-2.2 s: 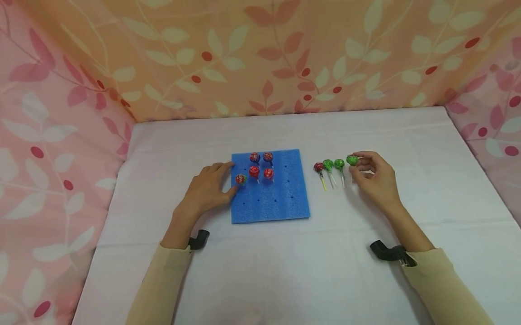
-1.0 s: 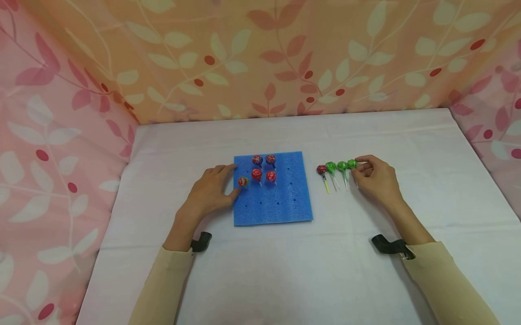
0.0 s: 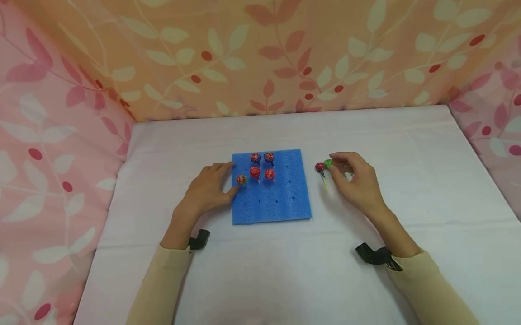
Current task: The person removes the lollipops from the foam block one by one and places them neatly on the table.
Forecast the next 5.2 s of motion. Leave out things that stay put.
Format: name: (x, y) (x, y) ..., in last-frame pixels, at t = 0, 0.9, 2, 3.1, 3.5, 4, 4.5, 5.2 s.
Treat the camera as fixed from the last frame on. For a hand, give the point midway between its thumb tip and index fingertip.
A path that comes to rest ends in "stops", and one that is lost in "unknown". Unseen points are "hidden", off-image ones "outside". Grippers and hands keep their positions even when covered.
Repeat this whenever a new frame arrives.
pink lollipop: (269, 174) (269, 174) (270, 175) (270, 174) (272, 171) (277, 169) (289, 169) (300, 168)
right hand: (331, 163) (273, 175) (269, 177) (270, 176) (271, 173) (277, 172) (288, 173) (300, 173)

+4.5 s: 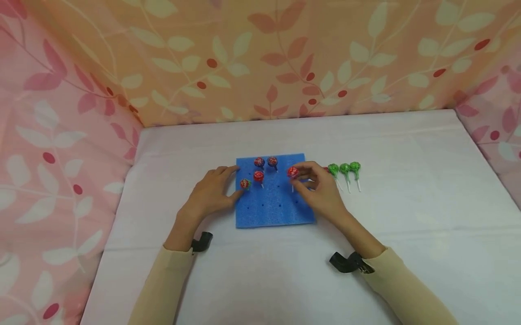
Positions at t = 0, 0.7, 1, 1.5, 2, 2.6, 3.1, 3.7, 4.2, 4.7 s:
pink lollipop: (292, 172) (303, 172) (308, 172) (319, 170) (334, 166) (349, 163) (363, 163) (367, 164) stops
right hand: (291, 177) (303, 177) (308, 177) (318, 175) (333, 170) (349, 167) (364, 166) (368, 166) stops

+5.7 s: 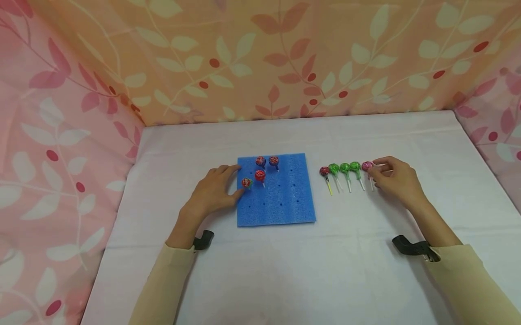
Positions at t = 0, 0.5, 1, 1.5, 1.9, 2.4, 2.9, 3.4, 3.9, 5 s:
red lollipop: (260, 175) (260, 175) (260, 175) (260, 175) (260, 175) (260, 175) (259, 176) (261, 180) (261, 177) (296, 175)
right hand: (372, 166) (359, 162) (327, 166) (297, 177) (282, 179) (264, 178) (261, 179) (259, 182) (260, 179) (294, 178)

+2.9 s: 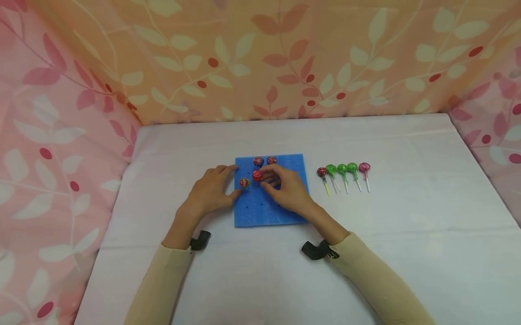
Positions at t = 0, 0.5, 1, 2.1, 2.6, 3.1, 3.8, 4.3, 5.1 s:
red lollipop: (257, 176) (259, 180) (259, 177) (294, 175) (311, 177) (325, 176) (342, 181) (362, 175) (378, 167)
right hand: (259, 179) (257, 183) (258, 179) (292, 179) (310, 181) (323, 181) (340, 185) (361, 179) (379, 171)

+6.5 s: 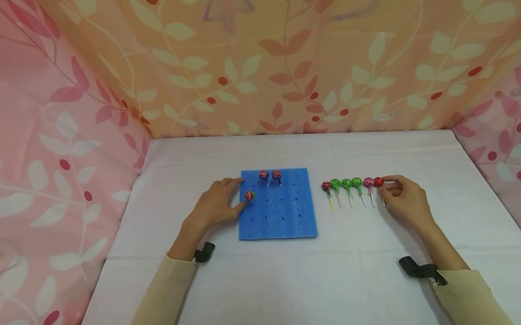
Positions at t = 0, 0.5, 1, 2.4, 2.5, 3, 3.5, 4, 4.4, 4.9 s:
right hand: (382, 185) (384, 184) (384, 181) (323, 185) (318, 186) (289, 195) (269, 199) (257, 197) (253, 196) (248, 199)

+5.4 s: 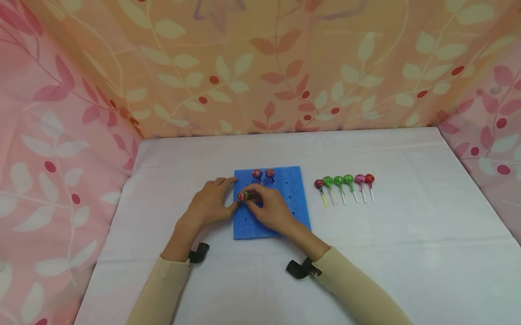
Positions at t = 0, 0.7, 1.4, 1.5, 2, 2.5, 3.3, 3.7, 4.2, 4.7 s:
red and green lollipop: (243, 196) (243, 192) (255, 190) (258, 190) (269, 188) (285, 185) (308, 185) (326, 185) (339, 181) (363, 172)
right hand: (242, 199) (241, 195) (254, 194) (256, 194) (268, 192) (284, 190) (307, 190) (326, 190) (339, 187) (363, 179)

